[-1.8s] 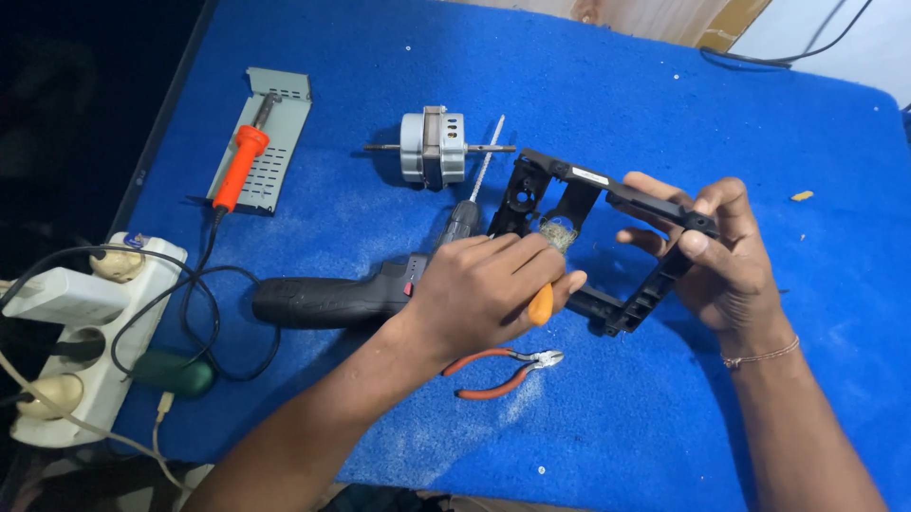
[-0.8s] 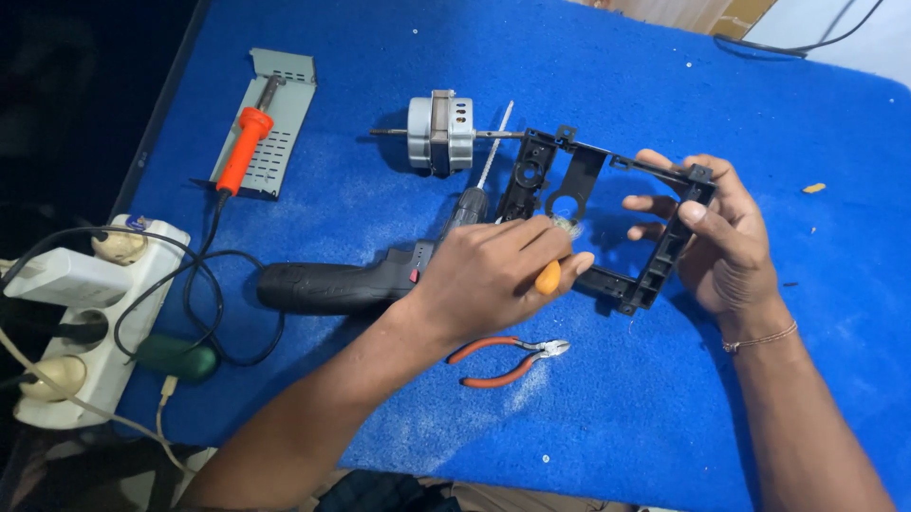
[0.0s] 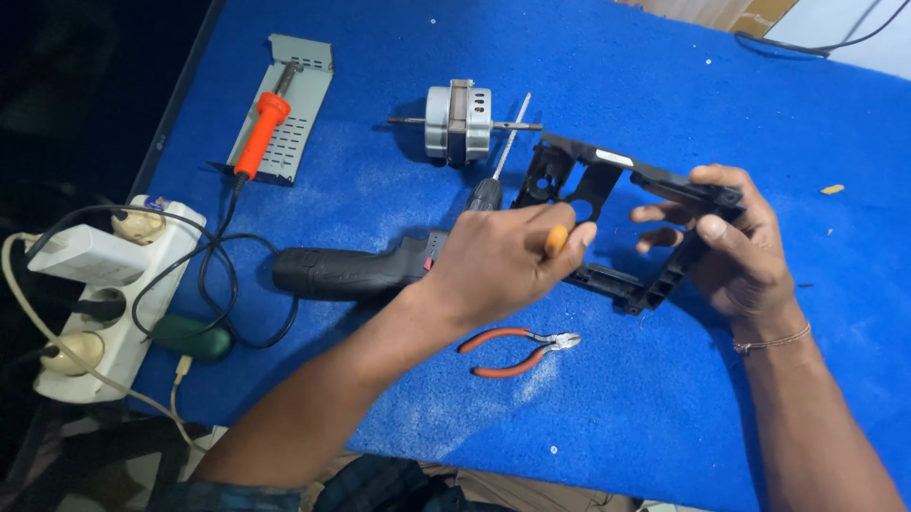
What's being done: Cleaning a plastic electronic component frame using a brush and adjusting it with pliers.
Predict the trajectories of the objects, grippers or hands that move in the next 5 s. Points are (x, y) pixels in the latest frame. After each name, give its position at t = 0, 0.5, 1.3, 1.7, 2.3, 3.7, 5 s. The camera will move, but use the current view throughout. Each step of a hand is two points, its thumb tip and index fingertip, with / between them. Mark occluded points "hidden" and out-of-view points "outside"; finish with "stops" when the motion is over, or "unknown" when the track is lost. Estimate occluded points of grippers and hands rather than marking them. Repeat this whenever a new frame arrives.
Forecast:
black plastic component frame: (626, 222) (641, 209) (634, 205) (634, 201) (631, 198) (636, 193) (618, 187)
orange-handled brush: (552, 238) (560, 232) (578, 245) (561, 240) (594, 274) (600, 286) (609, 284)
left hand: (584, 230)/(540, 255) (595, 232)/(578, 231) (611, 251)/(566, 245) (596, 237)/(555, 249) (625, 296)/(591, 280) (610, 321)/(625, 295) (628, 309)/(621, 293)
right hand: (703, 225)/(695, 178) (716, 216)/(719, 169) (695, 228)/(694, 172) (697, 219)/(691, 163) (700, 194)/(692, 149) (707, 185)/(698, 145) (759, 219)/(660, 152)

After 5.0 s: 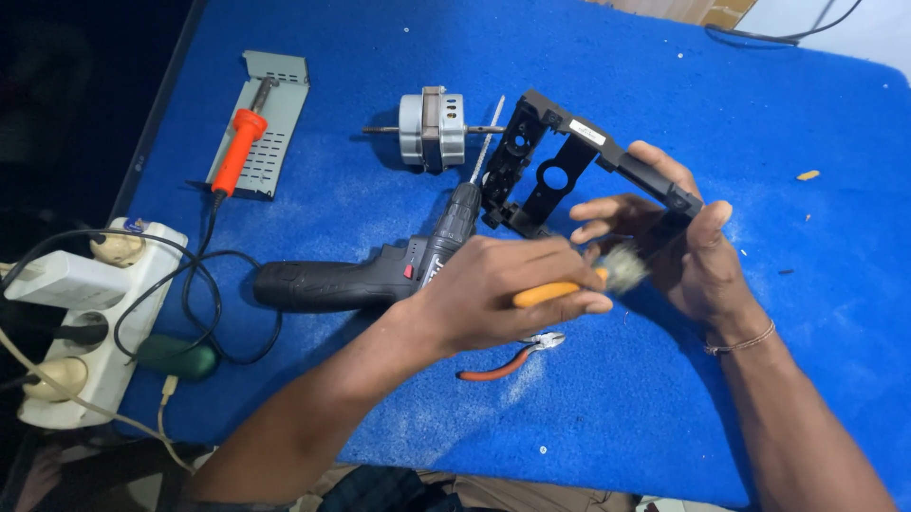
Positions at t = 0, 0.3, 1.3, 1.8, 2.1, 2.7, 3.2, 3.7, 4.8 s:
black plastic component frame: (588, 186) (591, 186) (589, 192) (604, 205) stops
orange-handled brush: (581, 283) (585, 273) (564, 257) (544, 236) (543, 229) (541, 232) stops
left hand: (600, 307)/(593, 291) (600, 307)/(602, 284) (586, 276)/(585, 259) (577, 241)/(554, 236) (566, 230)/(548, 240) (565, 231)/(546, 242) (563, 229)/(534, 250) (569, 243)/(538, 251) (578, 259)/(532, 255)
right hand: (722, 212)/(629, 149) (715, 227)/(626, 149) (687, 230)/(635, 147) (717, 212)/(645, 153) (657, 221)/(638, 147) (639, 231)/(628, 154) stops

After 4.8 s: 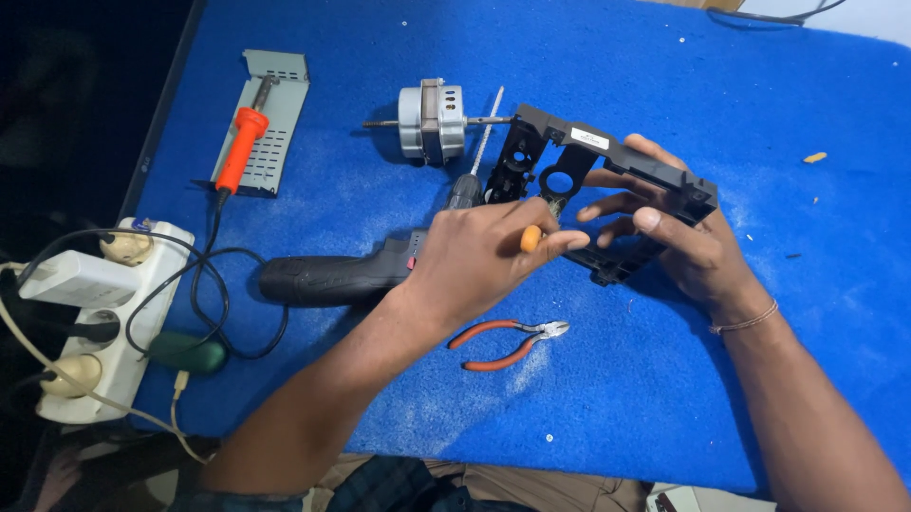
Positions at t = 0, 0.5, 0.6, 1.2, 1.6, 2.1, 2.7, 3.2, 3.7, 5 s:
orange-handled brush: (539, 226) (544, 232) (544, 233) (542, 231) (544, 231) (545, 234) (546, 243) (548, 249) (547, 242) (539, 237)
left hand: (577, 246)/(532, 244) (585, 250)/(541, 244) (585, 251)/(547, 246) (574, 232)/(545, 236) (575, 231)/(550, 234) (575, 235)/(558, 230) (575, 243)/(546, 249) (579, 250)/(547, 252) (576, 244)/(555, 243) (566, 231)/(543, 243)

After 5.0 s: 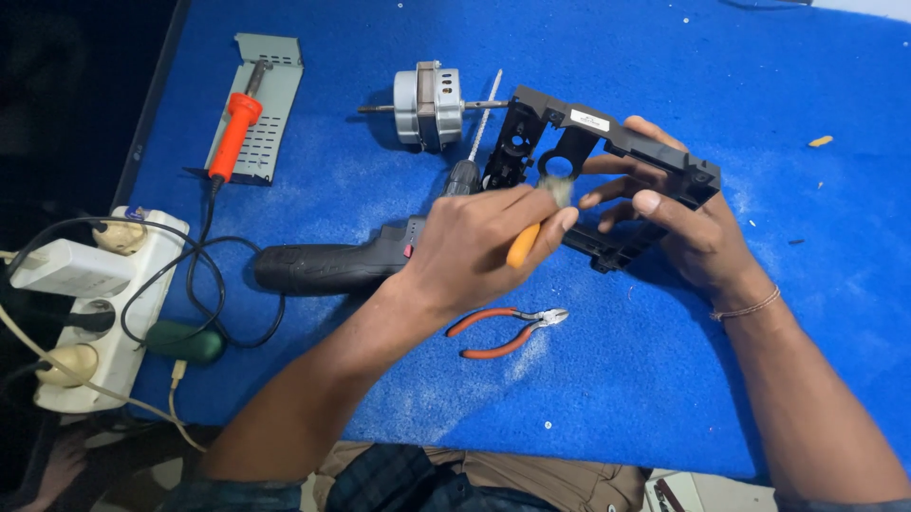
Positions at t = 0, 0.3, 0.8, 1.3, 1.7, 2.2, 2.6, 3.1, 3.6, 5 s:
orange-handled brush: (538, 222) (538, 222) (541, 234) (524, 230) (528, 229) (562, 261) (554, 262) (543, 239) (549, 219) (546, 220)
left hand: (565, 216)/(542, 229) (568, 222)/(543, 233) (569, 232)/(536, 249) (559, 208)/(535, 255) (563, 211)/(512, 244) (590, 281)/(581, 280) (588, 250)/(550, 263) (577, 229)/(537, 245) (588, 220)/(549, 221) (589, 220)/(563, 209)

